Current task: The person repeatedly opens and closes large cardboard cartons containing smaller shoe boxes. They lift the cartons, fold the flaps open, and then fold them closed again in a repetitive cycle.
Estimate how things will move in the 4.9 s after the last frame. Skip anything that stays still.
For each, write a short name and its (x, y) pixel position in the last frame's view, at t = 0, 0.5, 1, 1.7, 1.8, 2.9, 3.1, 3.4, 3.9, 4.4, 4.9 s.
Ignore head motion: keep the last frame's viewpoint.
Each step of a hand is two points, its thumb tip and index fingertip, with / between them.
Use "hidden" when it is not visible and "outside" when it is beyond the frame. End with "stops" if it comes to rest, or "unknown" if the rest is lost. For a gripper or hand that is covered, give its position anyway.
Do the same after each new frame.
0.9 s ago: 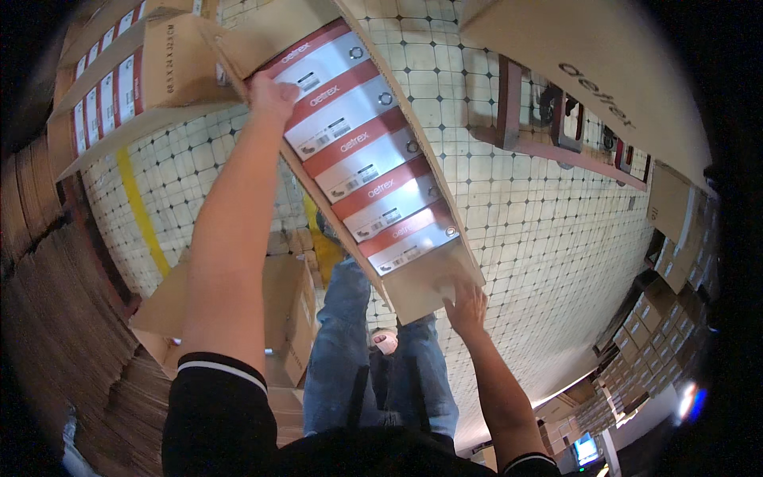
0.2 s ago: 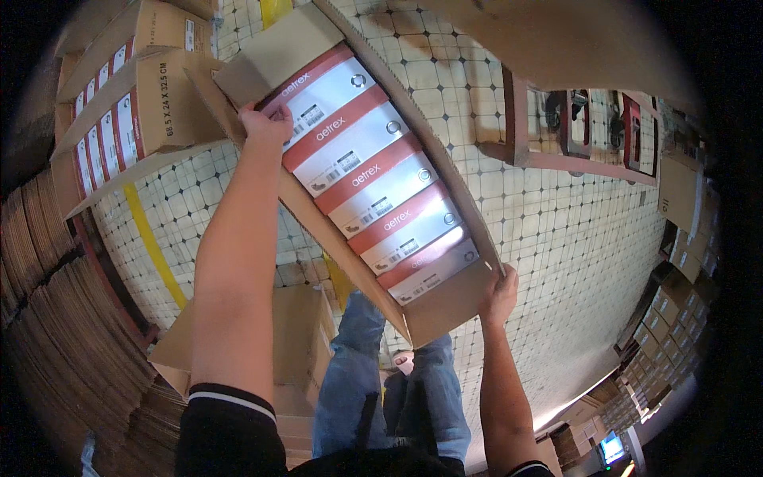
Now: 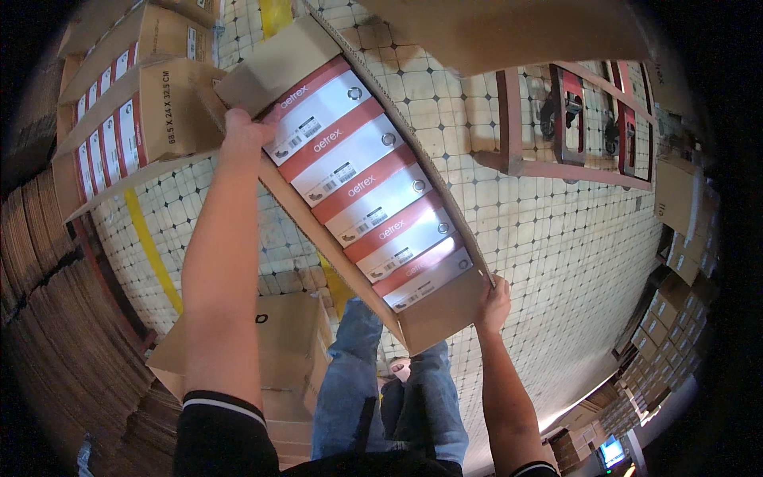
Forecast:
open cardboard carton of red and white shoe boxes: (364, 197) (349, 181) (356, 175) stops
left hand: (243, 107)/(258, 99) (202, 78)/(215, 69) (305, 193)/(279, 183) (334, 269)/(336, 271) (321, 273)/(323, 276) (355, 284)/(351, 287) stops
right hand: (487, 282)/(491, 277) (486, 282)/(488, 278) (486, 279)/(490, 275) (481, 275)/(484, 267) (480, 275)/(482, 263) stops

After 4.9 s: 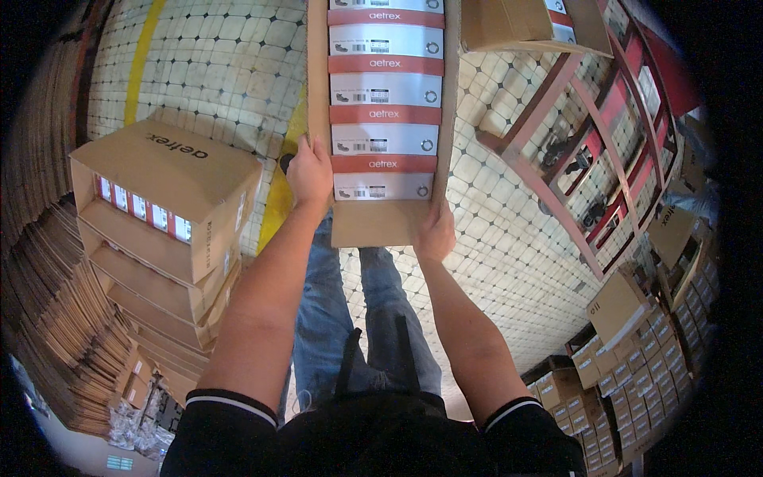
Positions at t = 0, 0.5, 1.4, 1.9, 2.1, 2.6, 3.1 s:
left hand: (319, 139)/(310, 140) (320, 138)/(310, 141) (318, 139)/(309, 142) (319, 141)/(310, 146) (314, 142)/(304, 148) (321, 103)/(311, 103) outside
right hand: (433, 207)/(443, 197) (433, 208)/(443, 196) (432, 209)/(443, 197) (431, 211)/(442, 199) (431, 213)/(443, 200) (436, 217)/(442, 210) (433, 213)/(437, 220)

